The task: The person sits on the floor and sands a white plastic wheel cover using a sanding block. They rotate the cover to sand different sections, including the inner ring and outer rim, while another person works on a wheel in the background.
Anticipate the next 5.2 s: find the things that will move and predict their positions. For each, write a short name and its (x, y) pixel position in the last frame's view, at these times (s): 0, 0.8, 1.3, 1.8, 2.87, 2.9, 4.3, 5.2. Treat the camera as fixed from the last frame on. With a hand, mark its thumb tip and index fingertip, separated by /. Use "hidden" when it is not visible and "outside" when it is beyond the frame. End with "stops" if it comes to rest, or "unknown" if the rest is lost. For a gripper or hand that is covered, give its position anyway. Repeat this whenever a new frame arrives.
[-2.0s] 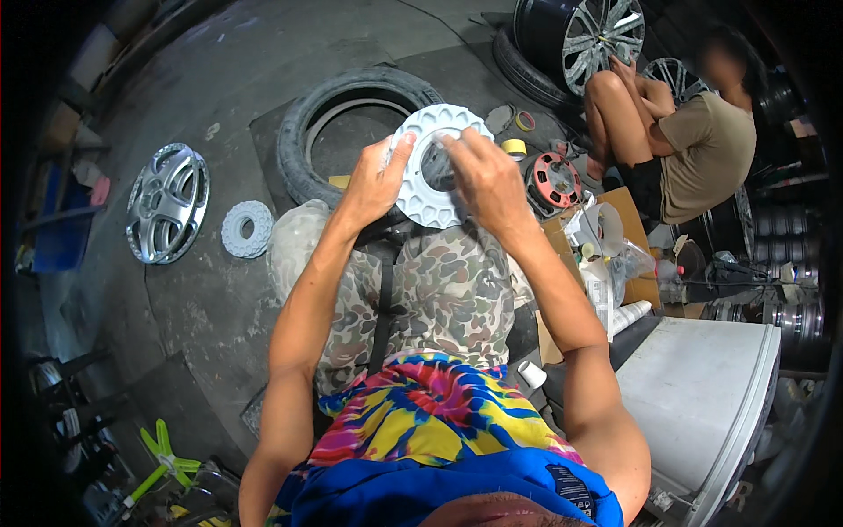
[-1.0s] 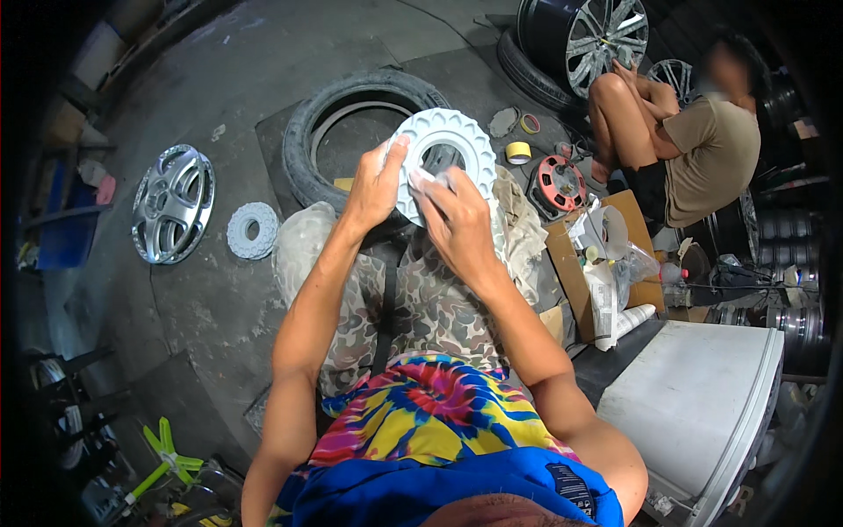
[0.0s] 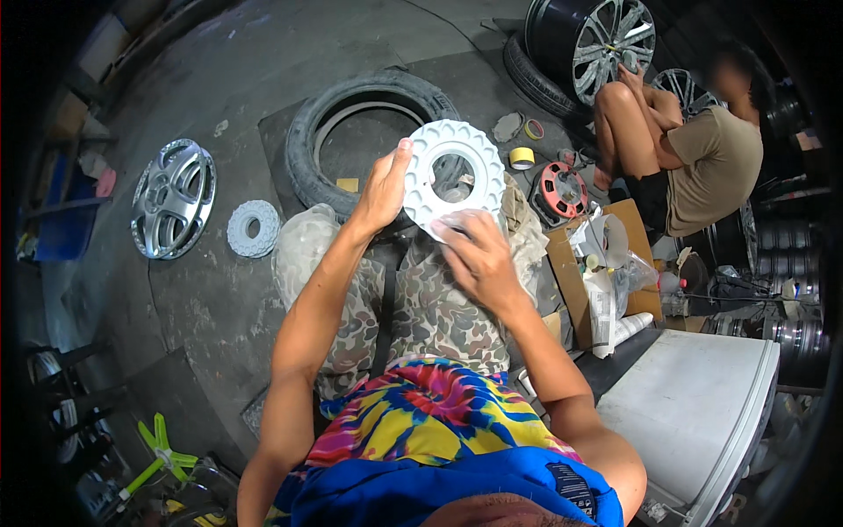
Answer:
white ring-shaped plastic wheel cover: (452, 178) (404, 138) (332, 125) (337, 83) (354, 43) (368, 48) (367, 77) (426, 130)
small sanding pad: (443, 227) (510, 112) hidden hidden hidden hidden (480, 125) hidden
off-white cloth rag: (526, 250) (526, 250) (510, 269) (504, 266) (509, 146) (504, 149) (521, 222) (521, 222)
left hand: (399, 138)/(428, 166) (341, 114)/(374, 132) (299, 114)/(310, 129) (291, 67)/(300, 76) outside/(334, 35) outside/(344, 39) (352, 64)/(369, 71) (575, 298)/(598, 242)
right hand: (449, 240)/(440, 222) (502, 122)/(503, 118) (509, 230)/(510, 229) (479, 285)/(489, 277) (435, 62)/(444, 46) (422, 64)/(435, 46) (452, 126)/(468, 125) (446, 128)/(448, 126)

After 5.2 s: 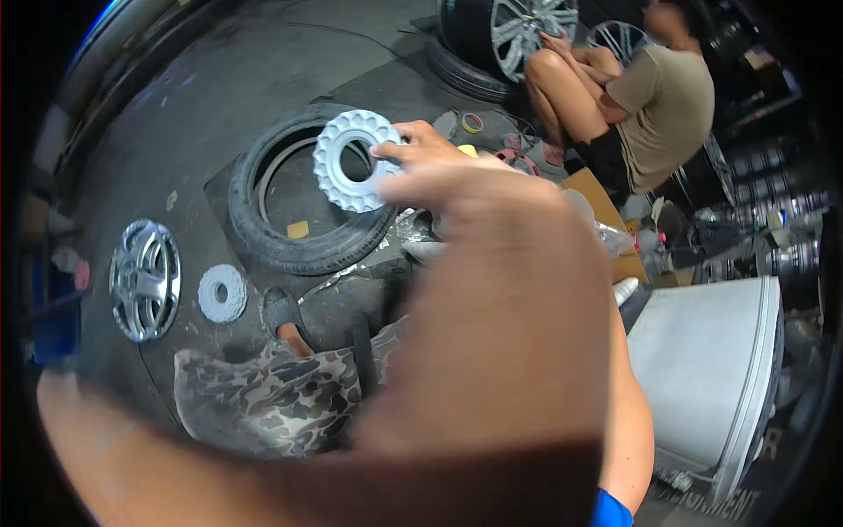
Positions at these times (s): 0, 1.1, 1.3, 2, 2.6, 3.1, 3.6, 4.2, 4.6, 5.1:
white ring-shaped plastic wheel cover: (358, 161) (358, 162) (340, 183) (341, 151) (365, 163) (357, 176) (295, 138) (383, 141) (410, 225) (406, 236)
small sanding pad: hidden hidden hidden (407, 101) (353, 105) (323, 133) (354, 190) (505, 116) (454, 222) (438, 227)
left hand: (506, 342)/(523, 273) (257, 126)/(291, 138) (291, 145)/(325, 159) (300, 139)/(325, 143) (283, 141)/(347, 149) (278, 144)/(343, 155) (233, 138)/(273, 136) (328, 116)/(350, 116) (395, 180)/(406, 191) (391, 195)/(398, 205)
right hand: (377, 155)/(381, 150) (388, 146)/(385, 149) (372, 159)/(375, 158) (401, 121)/(402, 105) (357, 148)/(339, 130) (339, 152)/(318, 139) (375, 198)/(355, 188) (477, 119)/(495, 120) (446, 236)/(448, 222) (434, 232)/(432, 224)

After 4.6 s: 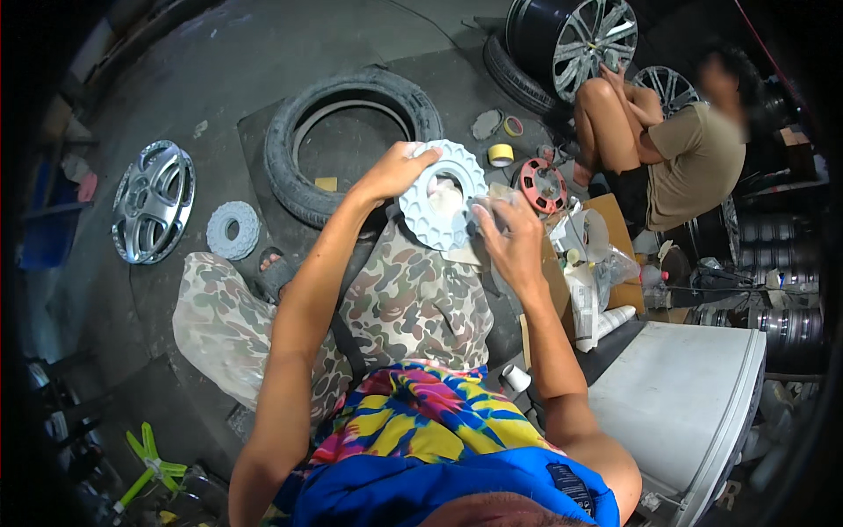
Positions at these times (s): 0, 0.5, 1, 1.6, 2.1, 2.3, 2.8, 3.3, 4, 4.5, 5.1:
small sanding pad: (490, 199) (471, 202) (435, 231) (439, 228) (427, 238) (423, 229) (421, 220) (419, 186) (449, 226) (430, 205) (440, 232)
left hand: (441, 150)/(446, 163) (431, 164)/(433, 176) (427, 161)/(431, 169) (430, 151)/(437, 162) (431, 153)/(435, 164) (434, 154)/(437, 165) stops
right hand: (479, 211)/(484, 198) (467, 206)/(466, 198) (434, 243)/(430, 230) (445, 250)/(436, 228) (436, 256)/(421, 232) (434, 250)/(418, 226) (424, 237)/(415, 213) (425, 206)/(416, 186) (448, 240)/(442, 224) (447, 228)/(432, 205) (447, 250)/(441, 231)

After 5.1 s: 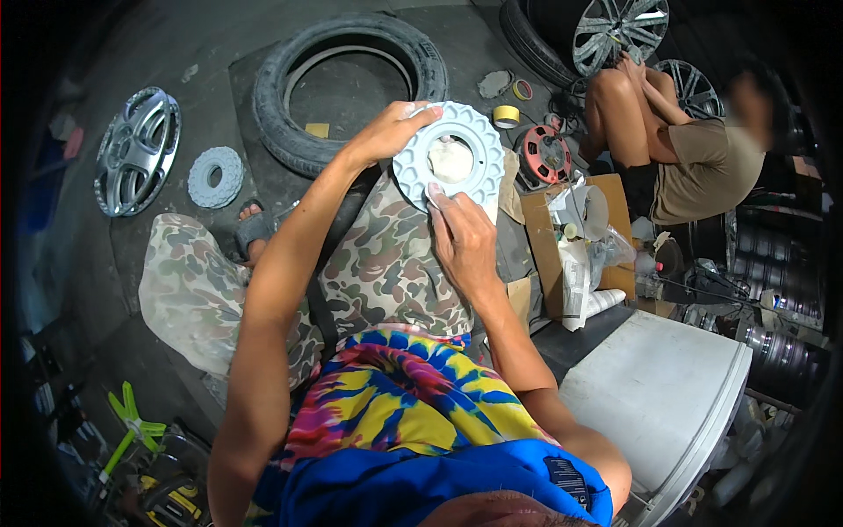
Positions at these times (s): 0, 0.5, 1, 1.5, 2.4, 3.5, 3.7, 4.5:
white ring-shaped plastic wheel cover: (449, 158) (448, 155) (449, 154) (458, 121) (438, 135) stops
small sanding pad: (436, 192) (466, 200) (490, 177) (479, 187) (468, 195) (464, 201) (459, 195) (450, 193)
left hand: (440, 111)/(447, 121) (437, 110)/(444, 118) (434, 111)/(438, 123) (425, 104)/(439, 103) (420, 98)/(430, 100) (413, 96)/(423, 100) (413, 97)/(424, 106) (415, 97)/(427, 114)
right hand: (442, 212)/(438, 192) (471, 216)/(468, 192) (491, 192)/(490, 172) (473, 200)/(473, 183) (462, 202)/(462, 192) (457, 203)/(455, 193) (458, 206)/(456, 191) (449, 199)/(449, 188)

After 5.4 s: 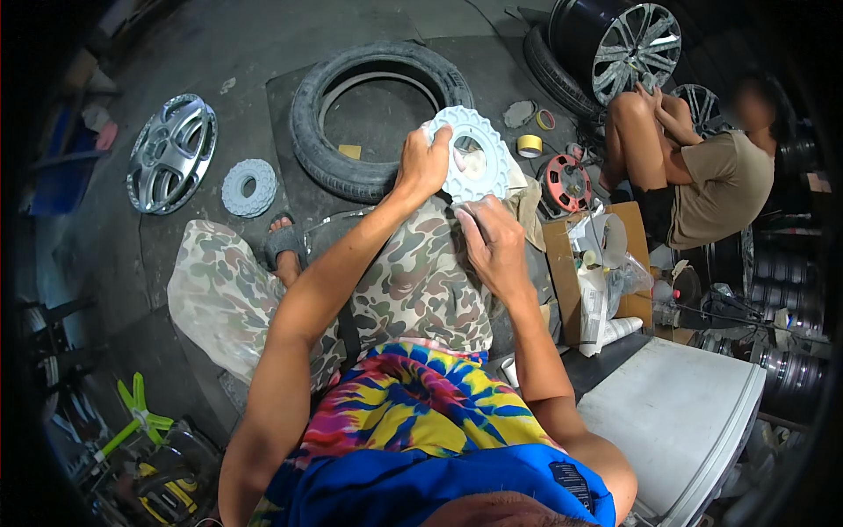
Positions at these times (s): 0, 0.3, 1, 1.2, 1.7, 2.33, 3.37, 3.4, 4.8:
small sanding pad: (465, 208) (454, 189) (487, 200) (482, 208) (479, 202) (481, 185) (481, 200) (483, 202) (481, 187)
left hand: (447, 126)/(456, 146) (448, 125)/(455, 141) (452, 135)/(466, 148) (446, 136)/(462, 147) (448, 140)/(460, 150) (455, 141)/(466, 153) (444, 142)/(461, 153) (444, 142)/(461, 153) (461, 145)/(473, 159)
right hand: (461, 215)/(463, 208) (453, 198)/(454, 186) (486, 208)/(486, 197) (480, 211)/(480, 205) (473, 205)/(474, 201) (473, 185)/(472, 180) (479, 207)/(477, 202) (481, 206)/(480, 200) (478, 194)/(483, 194)

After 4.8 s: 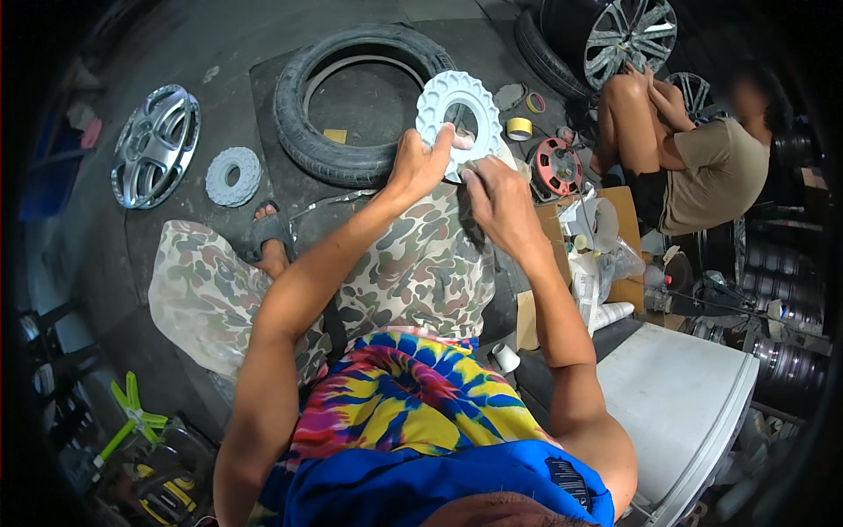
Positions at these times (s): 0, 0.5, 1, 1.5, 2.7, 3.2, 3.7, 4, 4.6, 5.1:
small sanding pad: (469, 169) (458, 175) (452, 177) (460, 156) hidden hidden (489, 186) (470, 175) (478, 180) (461, 194)
left hand: (448, 126)/(461, 141) (443, 125)/(458, 137) (443, 124)/(457, 139) (446, 117)/(461, 141) (454, 126)/(464, 128) (446, 119)/(455, 123) (439, 122)/(453, 128) (443, 129)/(451, 146) (449, 129)/(459, 144) (446, 129)/(452, 140)
right hand: (466, 176)/(471, 176) (456, 188)/(456, 181) (458, 189)/(457, 178) (458, 171)/(458, 163) (480, 190)/(481, 180) (484, 180)/(485, 176) (478, 187)/(478, 183) (464, 180)/(465, 175) (468, 184)/(469, 180) (460, 201)/(462, 193)

